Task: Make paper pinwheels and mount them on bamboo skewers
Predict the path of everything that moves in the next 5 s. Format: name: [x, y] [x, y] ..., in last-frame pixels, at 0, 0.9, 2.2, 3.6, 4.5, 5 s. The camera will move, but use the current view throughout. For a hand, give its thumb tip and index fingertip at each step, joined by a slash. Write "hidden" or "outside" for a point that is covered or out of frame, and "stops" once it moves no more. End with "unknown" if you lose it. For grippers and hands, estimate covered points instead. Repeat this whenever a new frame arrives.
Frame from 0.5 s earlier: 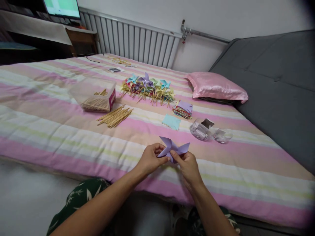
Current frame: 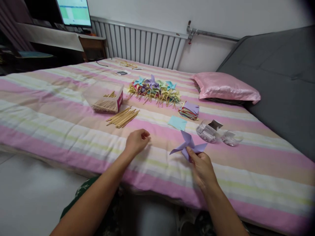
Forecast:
purple paper pinwheel: [188, 147] [187, 148] [192, 156] [185, 152] stops
bamboo skewer: hidden hidden [183, 149] [175, 145] stops
left hand: [150, 139]/[150, 137] [126, 122]/[125, 123] [174, 154]/[176, 153] [164, 143]/[165, 143] [165, 144]/[166, 145] [165, 145]/[166, 146]
right hand: [186, 147]/[186, 148] [185, 147]/[185, 148] [195, 154]/[194, 153] [191, 154]/[186, 150] stops

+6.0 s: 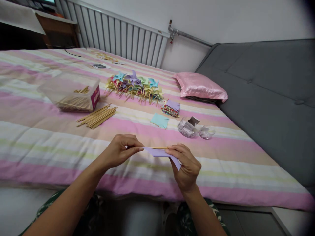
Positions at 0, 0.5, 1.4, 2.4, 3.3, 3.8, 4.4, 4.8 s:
purple paper pinwheel: [163, 153] [167, 152] [166, 135] [174, 141] [165, 131] [171, 132] [172, 135] [172, 137]
bamboo skewer: [154, 148] [151, 150] [158, 146] [165, 155] [160, 144] [160, 146] [165, 142] [166, 143]
left hand: [144, 148]/[146, 150] [146, 150]/[148, 152] [158, 152]/[157, 154] [166, 163]/[166, 164] [161, 153]/[162, 154] [161, 153]/[160, 153] [160, 154]/[158, 154] [162, 156]/[159, 157]
right hand: [170, 155]/[166, 151] [170, 151]/[170, 150] [175, 141]/[173, 137] [176, 142]/[174, 143] [176, 141]/[172, 146] [178, 140]/[176, 143] [173, 144]/[172, 143] [169, 144]/[169, 147]

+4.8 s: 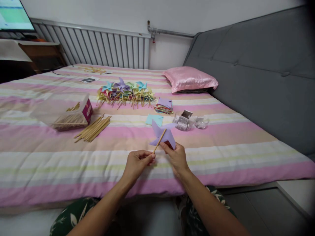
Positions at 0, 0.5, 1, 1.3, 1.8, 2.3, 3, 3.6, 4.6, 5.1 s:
purple paper pinwheel: [163, 135] [164, 134] [162, 134] [162, 133] [161, 133] [165, 135] [152, 128] [160, 132] [167, 139] [167, 140]
bamboo skewer: [159, 142] [157, 142] [158, 142] [157, 141] [154, 139] [157, 142] [149, 142] [155, 149] [159, 150] [159, 150]
left hand: [157, 155]/[156, 156] [154, 153]/[154, 154] [154, 153]/[154, 154] [154, 153]/[155, 154] [153, 152]/[152, 151] [151, 153]/[152, 151] [150, 148]/[152, 150] [156, 154]/[158, 157] [159, 157]/[159, 160] [158, 157]/[159, 161]
right hand: [161, 142]/[163, 145] [173, 138]/[172, 139] [169, 140]/[169, 139] [164, 143]/[164, 142] [171, 142]/[169, 137] [170, 139]/[170, 138] [172, 139]/[169, 139] [188, 132]/[186, 131] [168, 140]/[169, 140] [168, 139]/[170, 142]

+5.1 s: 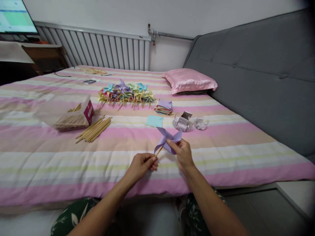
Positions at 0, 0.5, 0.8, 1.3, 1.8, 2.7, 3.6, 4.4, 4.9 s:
purple paper pinwheel: [167, 140] [168, 141] [167, 139] [151, 127] [157, 131] [149, 139] [145, 147] [144, 149] [147, 145]
bamboo skewer: [159, 151] [159, 151] [158, 150] [147, 141] [154, 146] [153, 156] [149, 164] [149, 167] [149, 160]
left hand: [159, 158]/[159, 161] [159, 158]/[159, 162] [159, 157]/[159, 161] [149, 148]/[150, 150] [156, 153]/[158, 154] [136, 149]/[134, 165] [137, 153]/[137, 162] [138, 152]/[140, 159] [134, 149]/[136, 158]
right hand: [168, 140]/[170, 142] [167, 140]/[169, 144] [168, 140]/[168, 139] [171, 137]/[168, 138] [156, 148]/[153, 146] [151, 154]/[150, 158] [147, 162]/[150, 170] [147, 164]/[153, 173] [148, 159]/[147, 165]

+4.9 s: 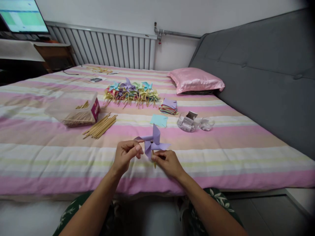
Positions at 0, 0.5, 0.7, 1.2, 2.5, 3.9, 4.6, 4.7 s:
purple paper pinwheel: [152, 142] [156, 138] [154, 139] [154, 140] [159, 126] [163, 133] stops
bamboo skewer: [154, 158] [156, 155] [155, 156] [155, 157] [152, 140] [151, 141] stops
left hand: [140, 145]/[142, 155] [150, 146]/[146, 141] [150, 148]/[148, 137] [149, 147]/[149, 139] [154, 147]/[154, 148] [146, 145]/[148, 148] stops
right hand: [153, 157]/[152, 163] [153, 154]/[153, 160] [153, 155]/[152, 160] [152, 156]/[151, 161] [168, 143]/[175, 134] [171, 141]/[171, 136] [166, 143]/[163, 140] [165, 143]/[164, 141]

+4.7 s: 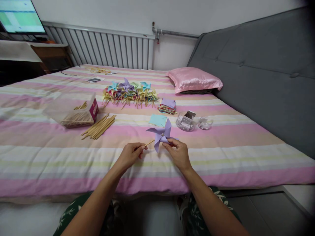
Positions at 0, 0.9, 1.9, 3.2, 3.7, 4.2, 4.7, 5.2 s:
purple paper pinwheel: [162, 134] [162, 134] [168, 135] [155, 125] [160, 129] [156, 126] [150, 124] [146, 122]
bamboo skewer: [151, 142] [150, 142] [157, 146] [151, 140] [155, 143] [153, 140] [149, 138] [144, 136]
left hand: [145, 147]/[148, 150] [145, 147]/[147, 150] [155, 152]/[156, 155] [153, 147]/[154, 148] [156, 150]/[157, 152] [155, 148]/[155, 149] [152, 146]/[153, 147] [147, 143]/[146, 143]
right hand: [164, 143]/[162, 141] [178, 136]/[176, 134] [170, 139]/[171, 138] [168, 138]/[165, 139] [169, 139]/[168, 144] [172, 137]/[168, 140] [168, 139]/[166, 143] [165, 141]/[164, 145]

